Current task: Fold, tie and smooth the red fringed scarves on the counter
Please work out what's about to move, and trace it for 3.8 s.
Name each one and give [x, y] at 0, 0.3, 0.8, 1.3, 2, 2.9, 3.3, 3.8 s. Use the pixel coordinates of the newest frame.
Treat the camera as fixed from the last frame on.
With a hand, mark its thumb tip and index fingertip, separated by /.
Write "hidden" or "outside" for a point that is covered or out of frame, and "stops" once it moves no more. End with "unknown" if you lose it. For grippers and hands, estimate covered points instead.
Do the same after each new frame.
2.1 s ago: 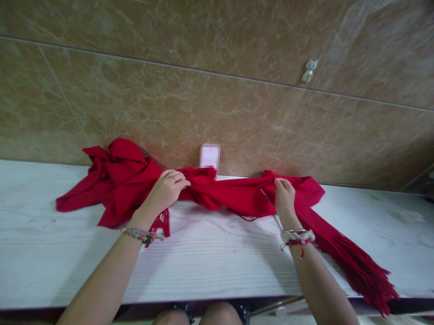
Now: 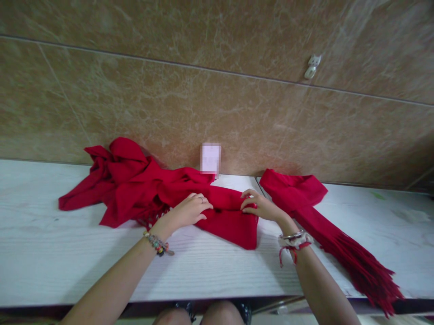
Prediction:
wide red fringed scarf: [170, 191] [169, 189] [162, 188] [163, 186] [162, 185] [171, 187] [182, 196] [184, 193]
left hand: [206, 216]/[212, 211] [202, 199]/[205, 202] [180, 186]/[191, 187] [193, 191]/[201, 193] [187, 184]/[195, 183] [192, 186]/[194, 188] [187, 186]/[189, 178] [178, 187]/[177, 178]
right hand: [242, 211]/[239, 212] [253, 187]/[251, 190] [254, 194]/[247, 192] [243, 195]/[239, 198] [237, 207]/[232, 201] unknown

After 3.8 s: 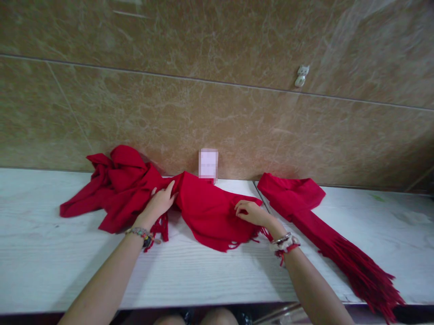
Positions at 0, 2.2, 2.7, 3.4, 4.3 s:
wide red fringed scarf: [182, 199] [173, 205] [170, 214] [171, 215] [168, 218]
left hand: [176, 193]/[175, 184] [114, 148]/[103, 139] [166, 195]/[168, 187] [162, 201]/[167, 198] [191, 208]/[200, 195]
right hand: [239, 214]/[236, 219] [238, 217]/[232, 199] [237, 213]/[234, 198] [242, 212]/[235, 207] [252, 223]/[244, 211]

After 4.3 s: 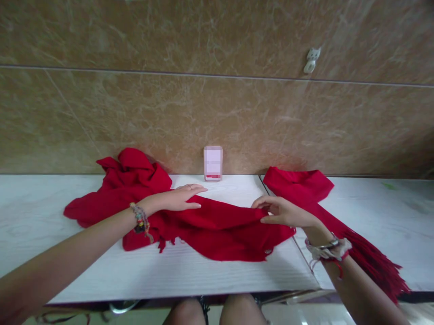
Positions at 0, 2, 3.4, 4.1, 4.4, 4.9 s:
wide red fringed scarf: [180, 219] [177, 228] [170, 235] [151, 232] [158, 234] [162, 234]
left hand: [200, 208]/[207, 194] [171, 170]/[170, 171] [170, 190]/[172, 181] [138, 188]/[140, 179] [170, 190]/[164, 182] [183, 196]/[179, 187]
right hand: [260, 222]/[252, 211] [238, 184]/[240, 177] [228, 200]/[231, 189] [214, 196]/[217, 187] [213, 197]/[217, 187] [245, 190]/[247, 184]

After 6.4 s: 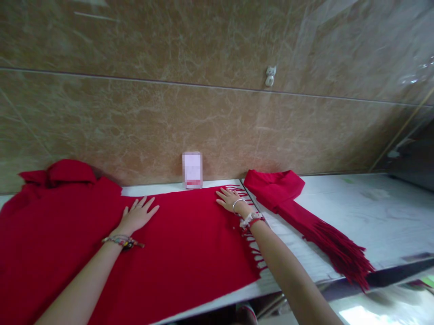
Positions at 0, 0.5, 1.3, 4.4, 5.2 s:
wide red fringed scarf: [132, 255] [133, 251] [156, 238] [158, 236] [154, 240]
left hand: [156, 207]/[152, 198] [160, 209]/[160, 199] [206, 214]/[208, 203] [210, 218]/[213, 209] [209, 217]/[214, 211]
right hand: [216, 201]/[215, 192] [232, 193]/[235, 181] [242, 204]/[235, 201] [257, 249]/[253, 251] [273, 256]/[270, 263]

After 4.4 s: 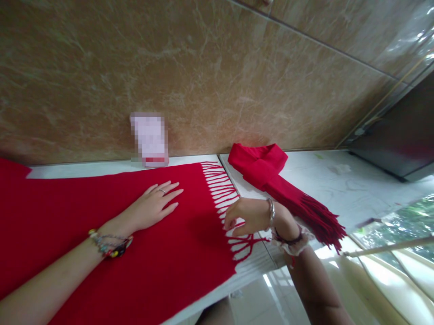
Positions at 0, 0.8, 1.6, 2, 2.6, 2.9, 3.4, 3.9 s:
wide red fringed scarf: [92, 239] [94, 241] [95, 242] [83, 250] stops
left hand: [176, 204]/[182, 192] [175, 204]/[183, 195] [173, 202]/[177, 188] [158, 185]/[159, 179] [157, 190]/[154, 179] stops
right hand: [232, 238]/[227, 241] [249, 243]/[245, 250] [212, 218]/[209, 200] [205, 195]/[208, 178] [204, 171]/[211, 164] [197, 172]/[201, 170] [199, 171]/[198, 165] [197, 170]/[200, 162]

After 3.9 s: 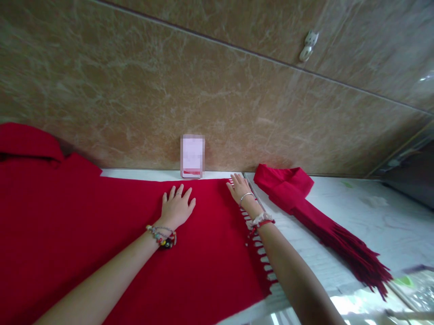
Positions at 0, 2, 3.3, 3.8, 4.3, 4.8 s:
right hand: [226, 185]/[228, 177] [212, 192]/[215, 182] [215, 191]/[217, 182] [143, 205]/[147, 191] [224, 191]/[222, 184] [170, 206]/[176, 190]

